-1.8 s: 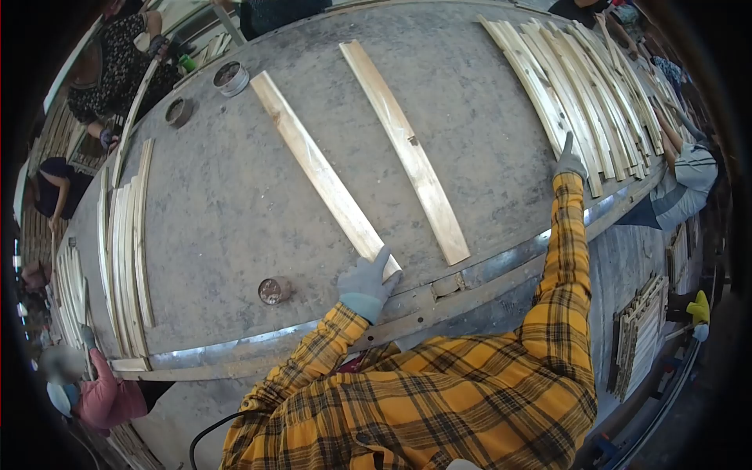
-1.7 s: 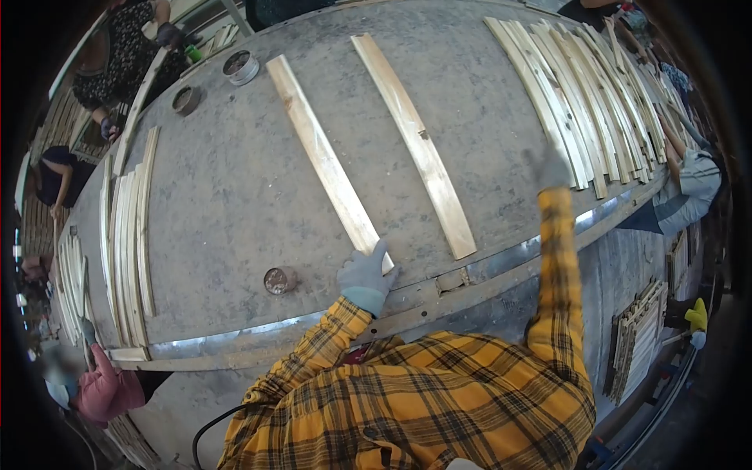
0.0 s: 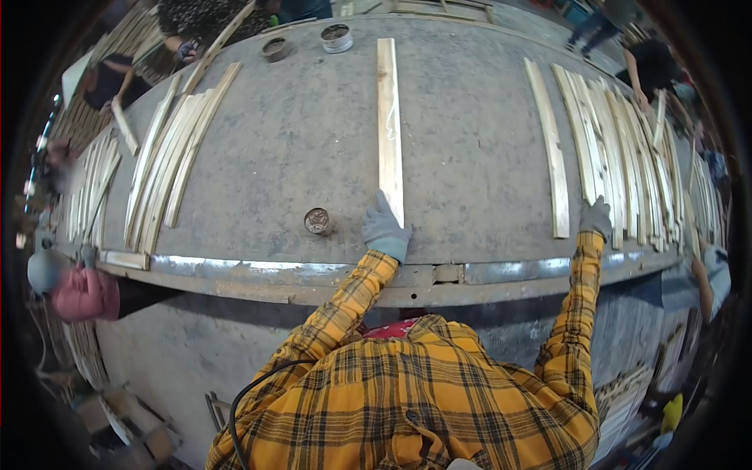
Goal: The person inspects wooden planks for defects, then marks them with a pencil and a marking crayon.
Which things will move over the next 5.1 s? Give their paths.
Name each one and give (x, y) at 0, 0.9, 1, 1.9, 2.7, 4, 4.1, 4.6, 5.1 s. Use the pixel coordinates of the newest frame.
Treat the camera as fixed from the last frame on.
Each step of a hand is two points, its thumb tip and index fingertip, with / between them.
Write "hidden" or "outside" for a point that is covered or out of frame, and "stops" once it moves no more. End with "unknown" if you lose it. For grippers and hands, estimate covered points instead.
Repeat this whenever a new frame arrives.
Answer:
wooden plank with a dark knot: (389, 129) (206, 255) (213, 257) (165, 263) (159, 272) (155, 271) (153, 272) (159, 274) (159, 270)
thin dark marking tool: hidden (333, 205) (324, 206) (243, 232) (223, 219) (218, 225) (213, 231) (225, 230) (208, 244)
left hand: (409, 228)/(373, 196) (209, 348)/(207, 331) (207, 347)/(205, 332) (177, 317)/(164, 288) (173, 325)/(160, 294) (168, 314)/(155, 287) (166, 309)/(152, 287) (168, 314)/(159, 303) (166, 306)/(157, 294)
right hand: (583, 197)/(598, 202) (345, 210)/(334, 201) (337, 209)/(335, 203) (247, 241)/(243, 229) (229, 231)/(223, 219) (223, 234)/(215, 219) (216, 237)/(208, 221) (232, 246)/(226, 233) (216, 255)/(214, 245)

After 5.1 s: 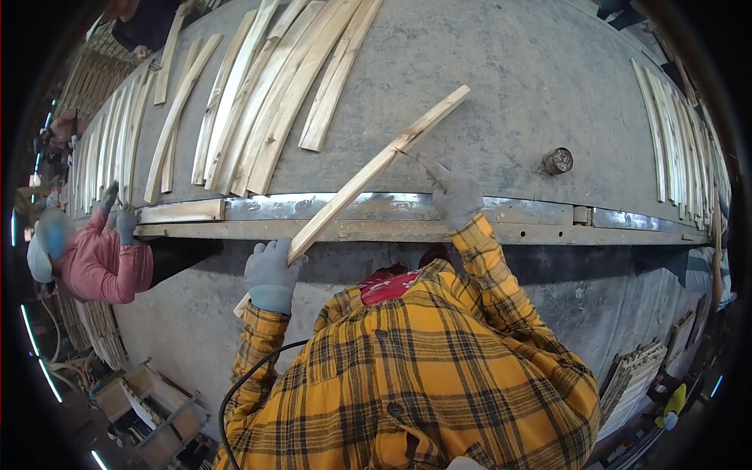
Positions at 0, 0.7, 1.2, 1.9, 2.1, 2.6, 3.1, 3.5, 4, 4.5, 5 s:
wooden plank with a dark knot: (353, 190) (351, 183) (350, 186) (361, 195) (391, 133) (600, 120) (609, 87) stops
wooden plank with many patched knots: hidden (529, 68) (529, 68) (529, 68) (529, 68) (529, 68) (523, 59) (531, 61) (534, 63) (540, 70) (540, 80)
thin dark marking tool: (418, 162) (429, 141) (429, 149) (444, 198) (464, 204) (613, 231) (608, 216) (604, 206) (600, 195) (603, 168) (592, 139)
small round tin of brown paste: (557, 161) (557, 161) (557, 161) (557, 161) (557, 161) (557, 161) (557, 161) (557, 161) (633, 170) (629, 133) (605, 119)
left hand: (305, 259)/(288, 242) (306, 265)/(283, 241) (305, 264)/(284, 243) (298, 268)/(292, 239) (343, 262)/(341, 240) (608, 201)/(591, 187) (522, 63)/(508, 57) (536, 60)/(517, 56) (546, 69)/(522, 68) (562, 89)/(533, 85) (545, 93)/(532, 90)
right hand: (435, 176)/(426, 164) (433, 162)/(427, 149) (435, 166)/(428, 154) (441, 208)/(442, 194) (446, 213)/(451, 198) (598, 227)/(604, 211) (609, 146)/(631, 143) (598, 158)/(612, 142) (593, 200)/(606, 180) (593, 174)/(608, 150) (580, 145)/(594, 122)

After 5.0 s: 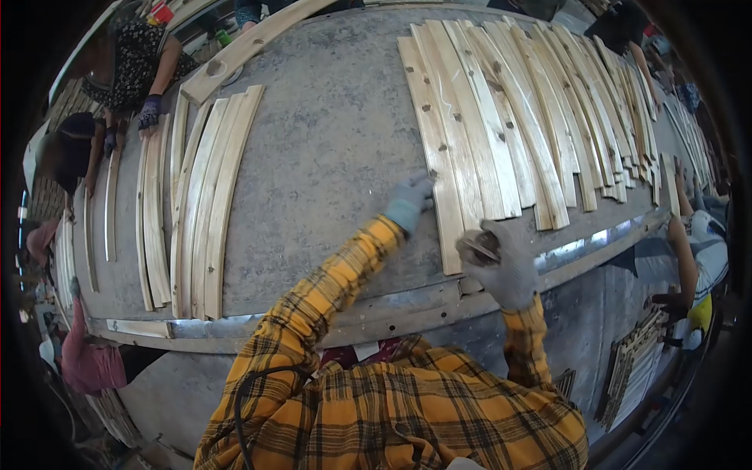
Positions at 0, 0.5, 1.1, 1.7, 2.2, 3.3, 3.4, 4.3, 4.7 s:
wooden plank with many patched knots: (434, 153) (434, 153) (434, 153) (424, 150) (414, 163) (248, 325) (239, 332) (230, 344) (231, 344)
thin dark marking tool: (482, 249) (462, 179) (442, 121) (434, 160) (432, 186) (331, 255) (317, 266) (275, 290) (273, 298)
small round tin of brown paste: (483, 246) (389, 243) stops
left hand: (434, 180)/(424, 173) (319, 247)/(315, 233) (275, 304)/(269, 290) (279, 312)/(273, 299) (331, 287)/(334, 263) (219, 411)/(223, 388) (217, 409)/(223, 389) (210, 400)/(223, 386) (212, 398)/(224, 384)
right hand: (464, 261)/(485, 225) (409, 255)/(428, 220) (444, 135)/(443, 123) (420, 171)/(450, 154) (408, 207)/(428, 181) (325, 265)/(326, 246) (314, 273)/(313, 253) (301, 310)/(281, 290) (295, 308)/(274, 296)

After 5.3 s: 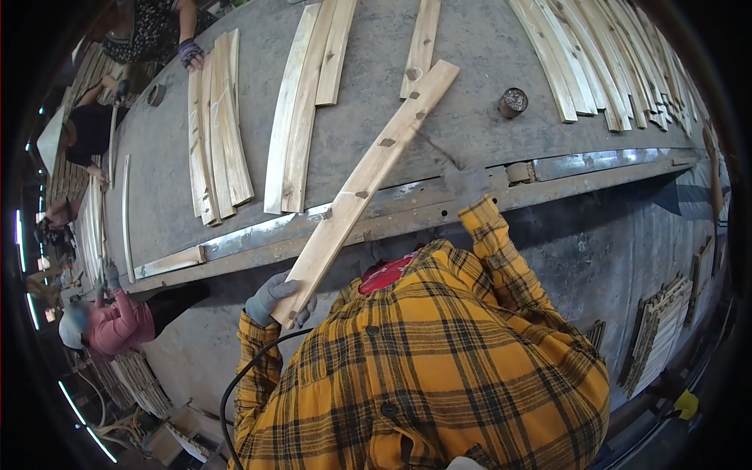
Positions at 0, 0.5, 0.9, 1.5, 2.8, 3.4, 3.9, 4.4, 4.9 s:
wooden plank with many patched knots: (360, 188) (371, 172) (400, 154) (535, 34) stops
wooden plank with patched spots: (423, 41) (423, 41) (423, 41) (423, 41) (441, 14) (517, 33) stops
tan wooden plank: (304, 108) (304, 108) (304, 108) (311, 99) (319, 94) (336, 103) (339, 112) (321, 122) (326, 115)
thin dark marking tool: (438, 149) (446, 140) (424, 168) (579, 51) hidden (550, 115) (494, 105) (359, 148) (364, 138)
small round tin of brown paste: (512, 103) (512, 103) (512, 103) (512, 103) (512, 103) (512, 103) (512, 103) (359, 147) (360, 146)
left hand: (297, 284)/(313, 281) (326, 269)/(348, 288) (380, 259)/(397, 254) (298, 194)/(285, 190) (291, 202)/(266, 187) (317, 222)/(288, 199) (319, 236)/(313, 210) (295, 249)/(285, 217) (269, 230)/(246, 207)
right hand: (432, 156)/(429, 143) (442, 150)/(437, 150) (393, 186)/(401, 192) (569, 61)/(582, 49) (431, 82)/(455, 81) (548, 124)/(559, 100) (474, 141)/(492, 99) (357, 164)/(361, 124) (385, 142)/(363, 132)

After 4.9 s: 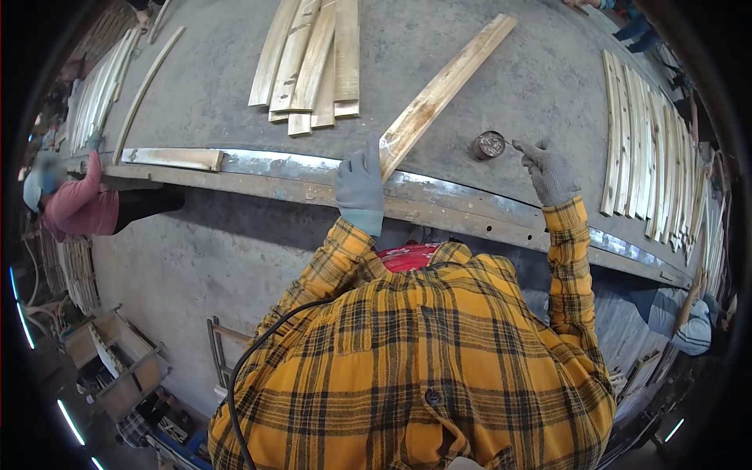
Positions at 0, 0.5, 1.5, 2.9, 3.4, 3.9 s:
tan wooden plank: (438, 94) (443, 97) (573, 153) (385, 136) (371, 132) (358, 131)
thin dark marking tool: (515, 146) (475, 148) hidden (445, 131) (432, 120) (409, 117)
left hand: (373, 172)/(369, 137) (405, 190)/(407, 173) (482, 175)/(477, 172) (362, 206)/(358, 184) (352, 202)/(349, 178) (337, 199)/(338, 177)
right hand: (529, 160)/(517, 141) (461, 158)/(462, 144) (549, 217)/(557, 211) (449, 145)/(444, 126) (438, 143)/(435, 124) (423, 139)/(412, 123)

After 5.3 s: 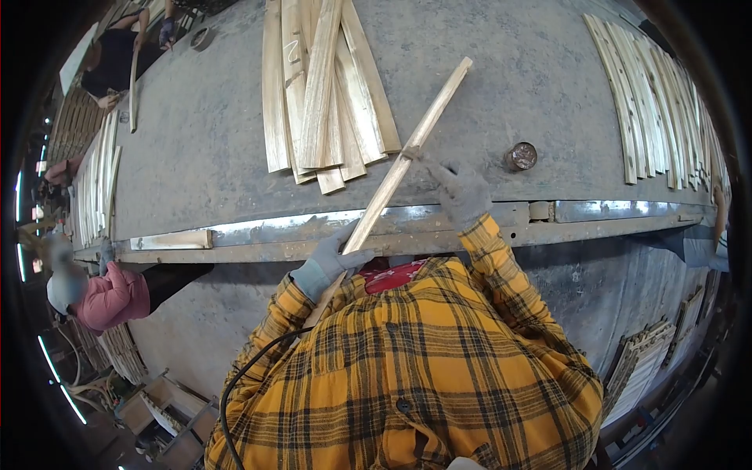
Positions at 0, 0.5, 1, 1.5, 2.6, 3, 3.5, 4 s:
tan wooden plank: (389, 186) (381, 183) (530, 104) (615, 86) (596, 71) stops
light wooden plank with a knot: (320, 76) (320, 76) (320, 76) (320, 76) (328, 149) (313, 181) (312, 186) (319, 183)
thin dark marking tool: (425, 161) (422, 189) (509, 219) hidden (399, 119) (371, 121) (341, 111) (353, 111)
left hand: (372, 253)/(365, 221) (353, 263)/(365, 237) (509, 147)/(522, 150) (440, 145)/(419, 123) (302, 247)/(327, 249) (276, 278)/(297, 291) stops
right hand: (444, 179)/(428, 161) (425, 196)/(418, 176) (495, 217)/(499, 196) (642, 149)/(644, 149) (401, 133)/(394, 127) (370, 131)/(366, 119) (363, 125)/(343, 110) (373, 122)/(355, 113)

